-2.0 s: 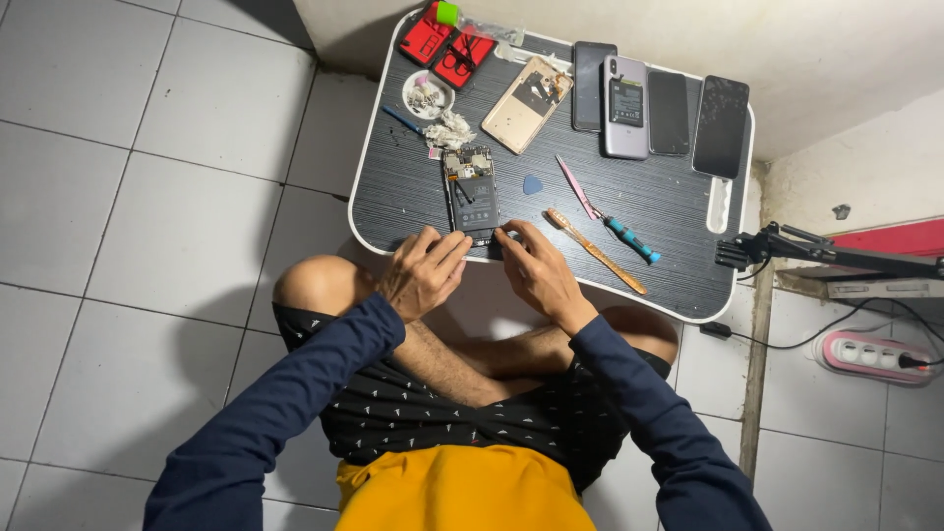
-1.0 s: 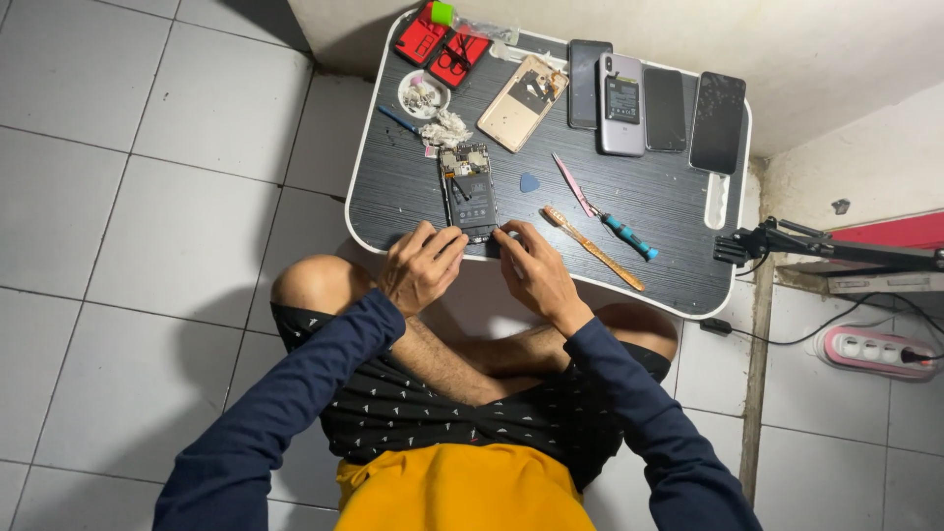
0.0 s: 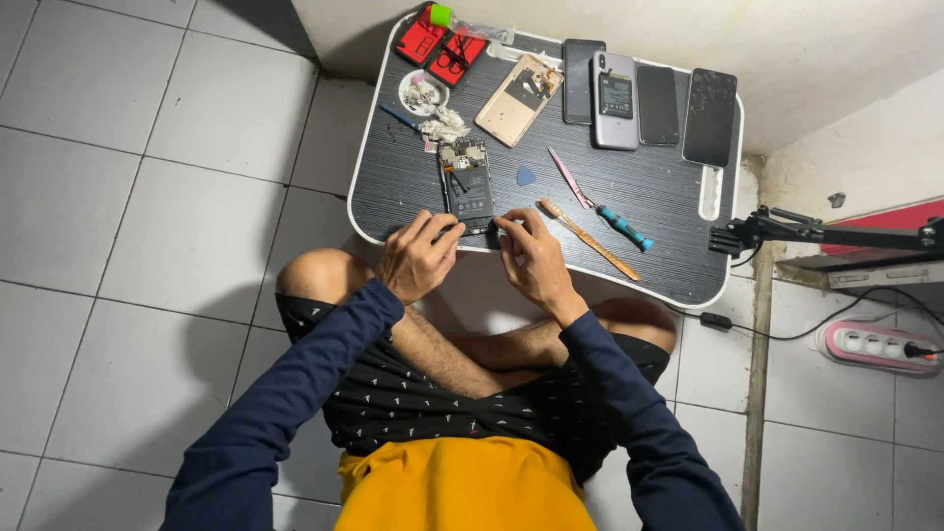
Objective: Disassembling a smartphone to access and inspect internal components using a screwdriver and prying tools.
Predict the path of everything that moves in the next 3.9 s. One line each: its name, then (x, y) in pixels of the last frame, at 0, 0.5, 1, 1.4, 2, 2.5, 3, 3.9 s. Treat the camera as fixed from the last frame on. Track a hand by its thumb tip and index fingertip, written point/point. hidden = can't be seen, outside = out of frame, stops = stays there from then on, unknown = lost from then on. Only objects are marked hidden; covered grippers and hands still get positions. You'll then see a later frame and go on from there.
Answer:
opened smartphone with exposed battery: (466, 187) (467, 188) (469, 188) (470, 190) (469, 194) (470, 197) (471, 213) (479, 227)
left hand: (453, 238)/(463, 228) (455, 237)/(460, 229) (463, 233)/(462, 207) (470, 220)/(465, 143) (463, 245)/(471, 154) (469, 250)/(478, 153) (463, 264)/(485, 171) (426, 184)/(451, 144)
right hand: (506, 238)/(496, 224) (509, 243)/(493, 228) (514, 243)/(505, 225) (507, 244)/(494, 223) (510, 247)/(491, 231) (510, 252)/(491, 234) (495, 259)/(490, 247) (504, 267)/(490, 271)

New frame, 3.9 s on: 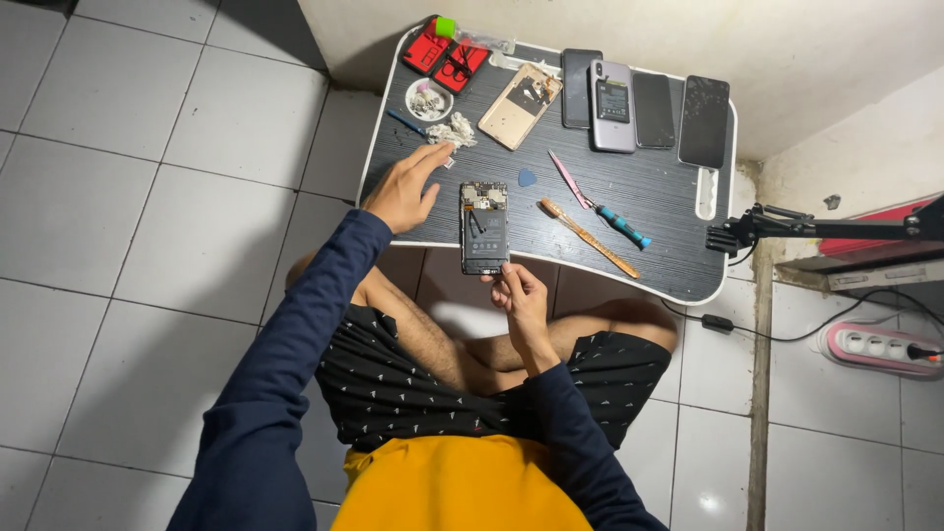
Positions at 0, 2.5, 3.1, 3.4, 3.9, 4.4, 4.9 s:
opened smartphone with exposed battery: (484, 227) (510, 153) (503, 156) stops
left hand: (433, 185)/(457, 146) (514, 193)/(505, 167) (506, 196)/(492, 171) (507, 194)/(490, 168) stops

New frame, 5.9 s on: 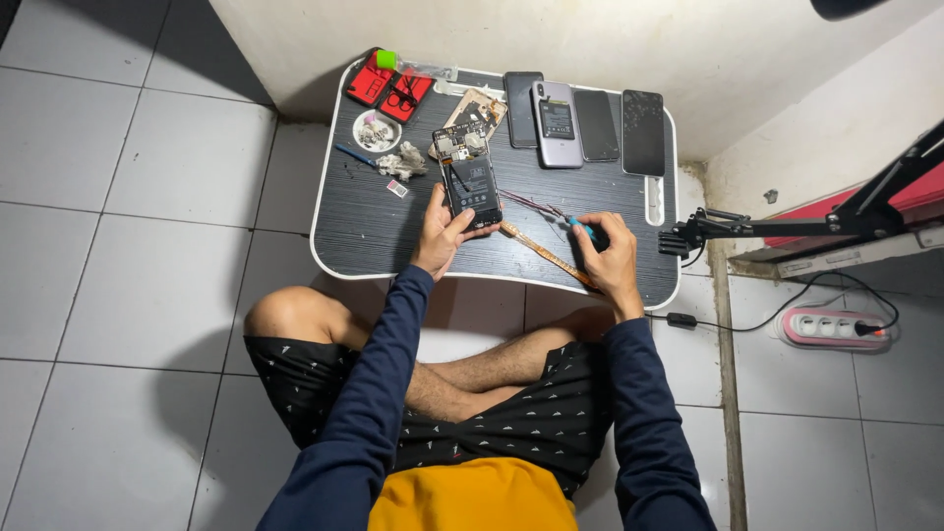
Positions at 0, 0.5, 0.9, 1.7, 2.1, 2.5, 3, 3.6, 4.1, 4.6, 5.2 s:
opened smartphone with exposed battery: (468, 178) (474, 177) (537, 167) (545, 164) (537, 155) (470, 178) (463, 186) (509, 213) (452, 212) (433, 218) (441, 218)
teal-handled screwdriver: (581, 230) (593, 238) (599, 243) (609, 240) (609, 239) (611, 238) (611, 240) (612, 237) (613, 242) (564, 252) (547, 285)
left hand: (474, 209)/(464, 184) (482, 207)/(474, 184) (527, 196)/(519, 174) (538, 195)/(533, 169) (533, 185)/(525, 158) (473, 207)/(467, 182) (462, 215)/(458, 185) (496, 239)/(497, 207) (445, 236)/(443, 211) (429, 241)/(423, 215) (438, 233)/(429, 218)
right hand: (576, 227)/(579, 222) (588, 237)/(590, 231) (596, 236)/(595, 231) (611, 234)/(606, 230) (623, 235)/(610, 231) (623, 234)/(610, 230) (622, 235)/(612, 232) (623, 232)/(613, 230) (624, 234)/(610, 229) (556, 257)/(561, 250) (538, 288)/(541, 279)

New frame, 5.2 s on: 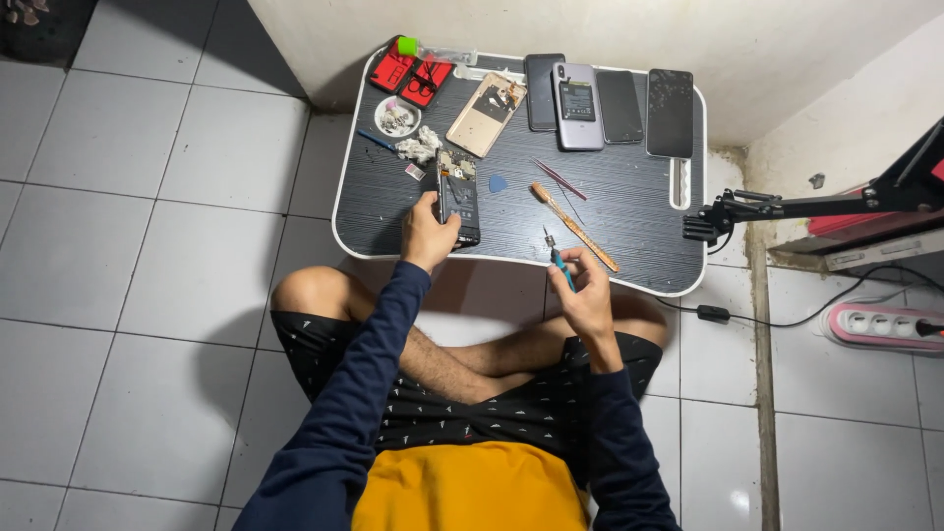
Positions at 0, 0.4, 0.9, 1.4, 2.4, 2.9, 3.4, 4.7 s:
teal-handled screwdriver: (561, 264) (529, 270) (515, 270) (518, 266) (543, 248) (541, 252) (544, 239) (547, 237)
left hand: (455, 214)/(447, 199) (455, 221)/(435, 206) (496, 246)/(496, 240) (501, 244)/(500, 246) (538, 225)/(528, 227) (536, 219)/(521, 223) (525, 216)/(510, 219) (532, 228)/(531, 220)
right hand: (552, 267)/(554, 258) (525, 272)/(519, 267) (506, 270)/(506, 261) (506, 259)/(499, 260) (536, 230)/(531, 242) (534, 231)/(528, 240) (540, 230)/(538, 241) (542, 229)/(538, 233)

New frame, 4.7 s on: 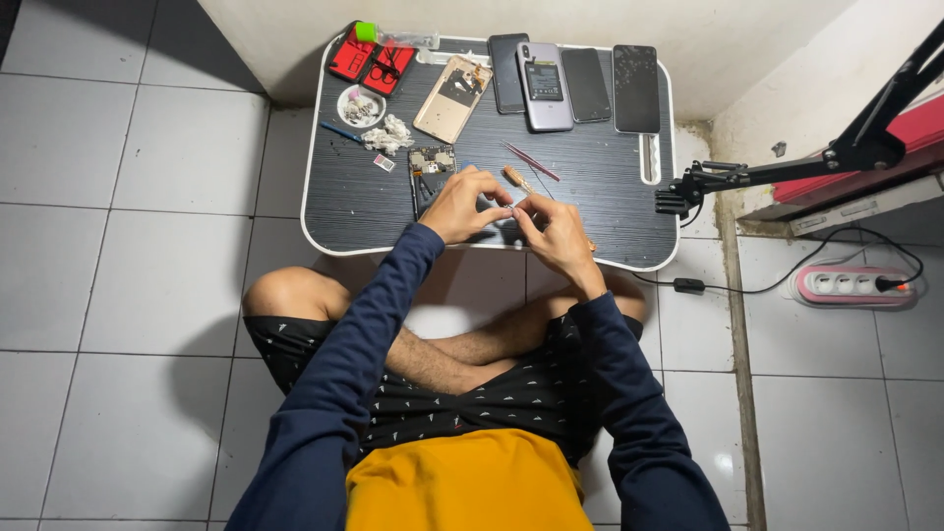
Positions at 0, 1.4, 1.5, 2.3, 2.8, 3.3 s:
left hand: (510, 212)/(508, 204) (489, 188)/(479, 192) (490, 193)/(481, 197) (464, 202)/(463, 201) (468, 216)/(462, 212) (470, 194)/(465, 195)

